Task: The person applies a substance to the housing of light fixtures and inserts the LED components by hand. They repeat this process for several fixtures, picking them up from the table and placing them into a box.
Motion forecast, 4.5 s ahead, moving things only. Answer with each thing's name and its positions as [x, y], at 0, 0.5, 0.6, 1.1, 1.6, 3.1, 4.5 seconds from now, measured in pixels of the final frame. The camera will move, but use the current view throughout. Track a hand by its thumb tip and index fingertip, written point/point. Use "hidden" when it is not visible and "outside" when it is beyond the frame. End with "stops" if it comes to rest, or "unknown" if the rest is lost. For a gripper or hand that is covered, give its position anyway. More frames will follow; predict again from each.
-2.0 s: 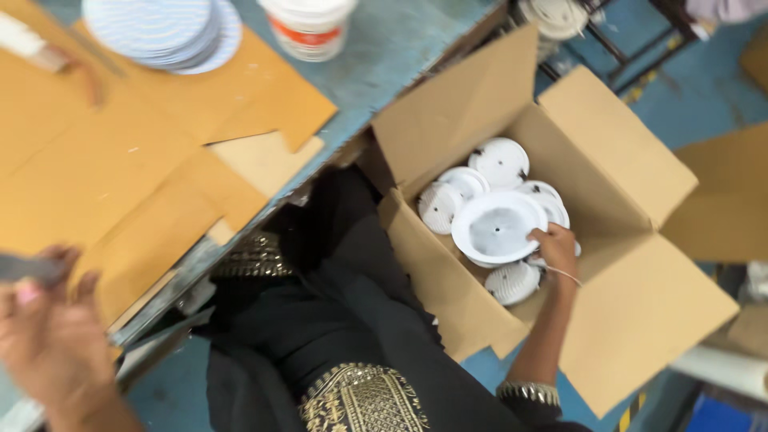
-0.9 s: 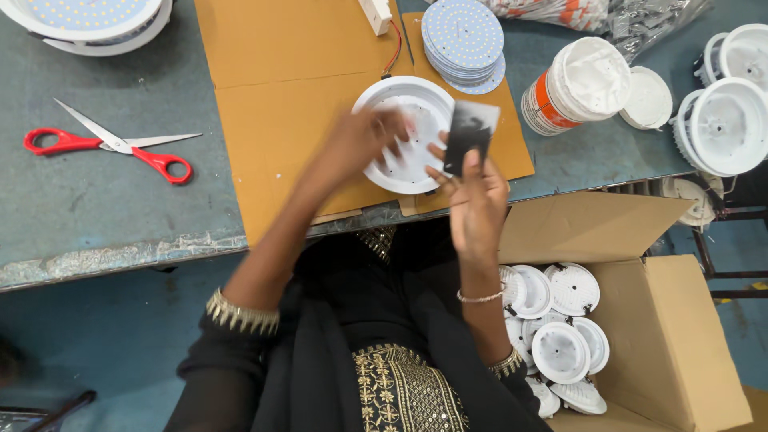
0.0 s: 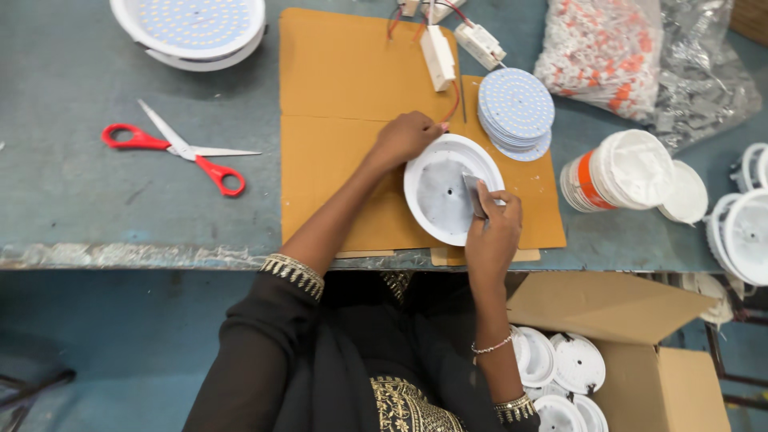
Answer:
white round light housing: [452, 190] [453, 192] [449, 191] [439, 202] [448, 209] [485, 205] [507, 220]
flat metal scraper: [476, 196] [472, 197] [467, 199] [522, 205] [655, 166] outside [512, 235]
left hand: [445, 126]/[426, 144] [457, 138]/[425, 145] [454, 134]/[419, 141] [445, 144]/[414, 153] [449, 148]/[434, 165] [485, 143]/[451, 162] [510, 171]/[506, 157]
right hand: [480, 212]/[479, 181] [475, 223]/[467, 198] [472, 223]/[464, 202] [544, 226]/[535, 211] [668, 177]/[662, 165] outside [504, 260]/[505, 234]

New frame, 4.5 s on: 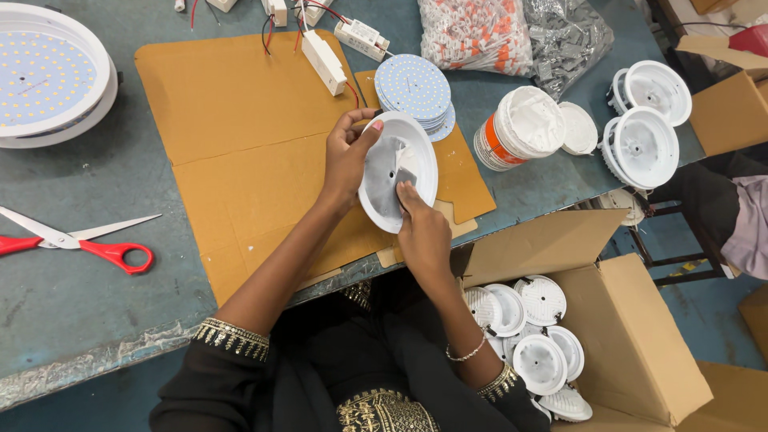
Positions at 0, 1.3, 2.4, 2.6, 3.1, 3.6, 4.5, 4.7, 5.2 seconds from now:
white round light housing: [396, 172] [431, 200] [427, 200] [433, 202] [436, 207] [441, 206] [441, 218] [441, 218] [447, 223]
flat metal scraper: [406, 184] [450, 175] [443, 207] [441, 221] [449, 208] [443, 236] [457, 199] [443, 217] [459, 247]
left hand: [380, 125]/[376, 114] [433, 159]/[441, 136] [418, 154]/[424, 136] [426, 160]/[430, 139] [427, 163]/[432, 142] [431, 164]/[434, 143] [431, 177]/[437, 156] [430, 174]/[436, 151] [439, 183]/[443, 159]
right hand: [406, 209]/[399, 185] [442, 177]/[446, 167] [456, 217]/[447, 199] [448, 231]/[443, 212] [444, 215]/[446, 202] [448, 252]/[442, 231] [464, 216]/[455, 198] [456, 227]/[442, 210] [456, 252]/[456, 232]

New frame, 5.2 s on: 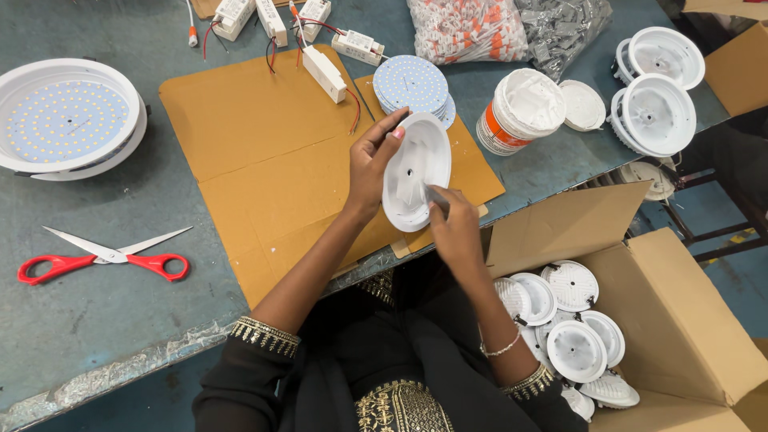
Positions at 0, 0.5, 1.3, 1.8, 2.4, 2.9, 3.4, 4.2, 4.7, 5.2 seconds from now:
flat metal scraper: [436, 198] [428, 165] [428, 174] [412, 145] [406, 163] [450, 184] [432, 201] [438, 203] [438, 204] [488, 178]
left hand: [400, 131]/[404, 111] [402, 134]/[405, 112] [393, 128]/[399, 109] [394, 128]/[400, 109] [394, 131]/[400, 112] [391, 134]/[398, 118] [404, 139]/[411, 121] [403, 142]/[408, 124] [388, 136]/[394, 123] [376, 142]/[368, 130]
right hand: [432, 202]/[431, 184] [419, 169]/[421, 162] [426, 182]/[423, 165] [406, 149]/[414, 146] [413, 172]/[404, 148] [456, 196]/[444, 174] [429, 212]/[430, 194] [435, 206]/[430, 194] [435, 207]/[429, 191] [489, 181]/[487, 174]

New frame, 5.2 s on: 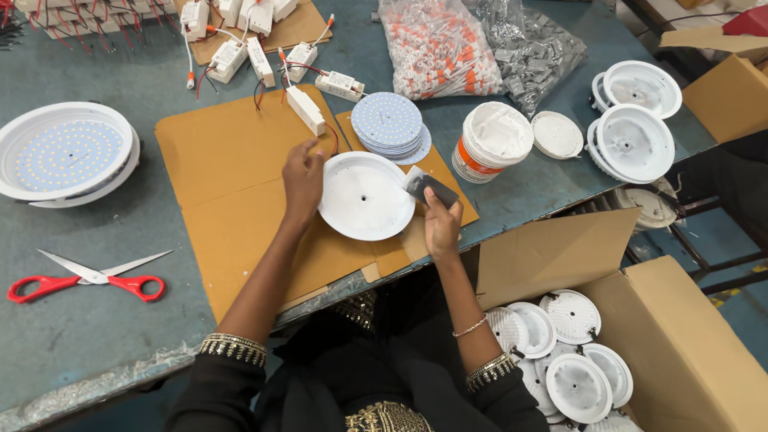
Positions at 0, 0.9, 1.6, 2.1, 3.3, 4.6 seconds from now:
flat metal scraper: [430, 188] [469, 198] [511, 136] [509, 126] [461, 179] [469, 264]
round LED board: [386, 119] [393, 109] [303, 245] [289, 252] [403, 199] [415, 240]
left hand: [319, 155]/[314, 144] [457, 125]/[407, 73] [284, 274]/[337, 214] [259, 286]/[311, 226] [360, 211]/[411, 184] [429, 273]/[426, 223]
right hand: [431, 191]/[429, 185] [475, 200]/[472, 193] [513, 154]/[508, 143] [503, 136]/[511, 120] [475, 186]/[468, 163] [457, 269]/[453, 249]

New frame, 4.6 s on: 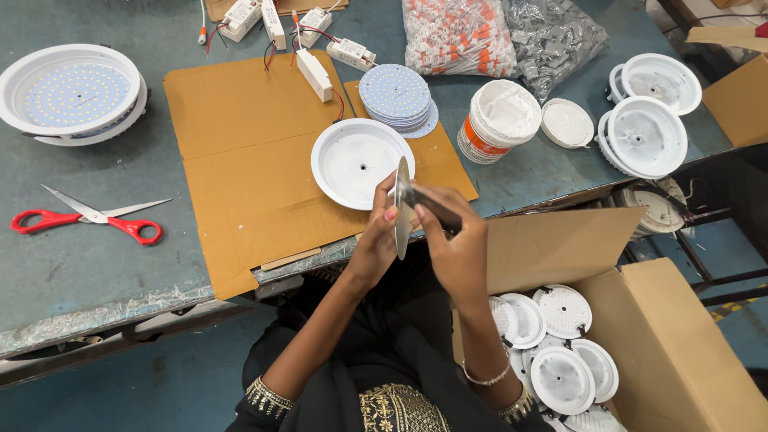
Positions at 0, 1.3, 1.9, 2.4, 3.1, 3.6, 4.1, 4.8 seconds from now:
flat metal scraper: [432, 206] [446, 199] [420, 253] [423, 206] [430, 214] [433, 239] [422, 221] [430, 213]
round LED board: [402, 208] [406, 213] [395, 200] [396, 204] [393, 200] [390, 195] [382, 195] [389, 208]
left hand: [391, 212]/[400, 171] [393, 213]/[404, 177] [362, 188]/[402, 176] [360, 190]/[412, 180] [379, 217]/[377, 159] [396, 243]/[364, 143] [383, 243]/[357, 144] [396, 262]/[365, 162]
right hand: [420, 209]/[418, 191] [437, 202]/[434, 184] [423, 252]/[405, 227] [433, 212]/[419, 192] [422, 219]/[427, 206] [419, 249]/[421, 237] [412, 225]/[415, 215] [421, 216]/[423, 213]

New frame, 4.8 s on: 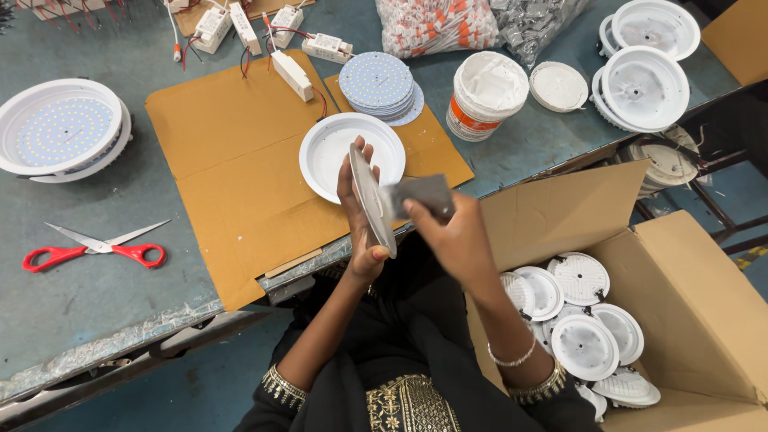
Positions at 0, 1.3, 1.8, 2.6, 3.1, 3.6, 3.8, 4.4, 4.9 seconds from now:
white round light housing: [350, 158] [350, 158] [350, 158] [350, 158] [350, 158] [340, 152] [226, 120] [24, 118] hidden
flat metal scraper: [418, 198] [440, 196] [385, 219] [434, 135] [433, 132] [437, 130] [432, 131] [431, 135] [335, 186]
round LED board: [372, 199] [396, 207] [388, 193] [358, 145] [361, 154] [357, 151] [253, 116] [47, 115] hidden
left hand: [385, 253]/[344, 155] [398, 248]/[379, 162] [365, 209]/[385, 164] [389, 173]/[366, 119] [376, 157]/[340, 113] [321, 168]/[309, 155] [224, 150]/[219, 152] [24, 134]/outside [342, 197]/[346, 200]
right hand: [408, 203]/[411, 199] [426, 204]/[426, 192] [403, 245]/[383, 200] [438, 141]/[435, 138] [438, 136]/[434, 132] [443, 132]/[442, 127] [438, 133]/[436, 126] [437, 138]/[437, 131] [355, 201]/[340, 194]

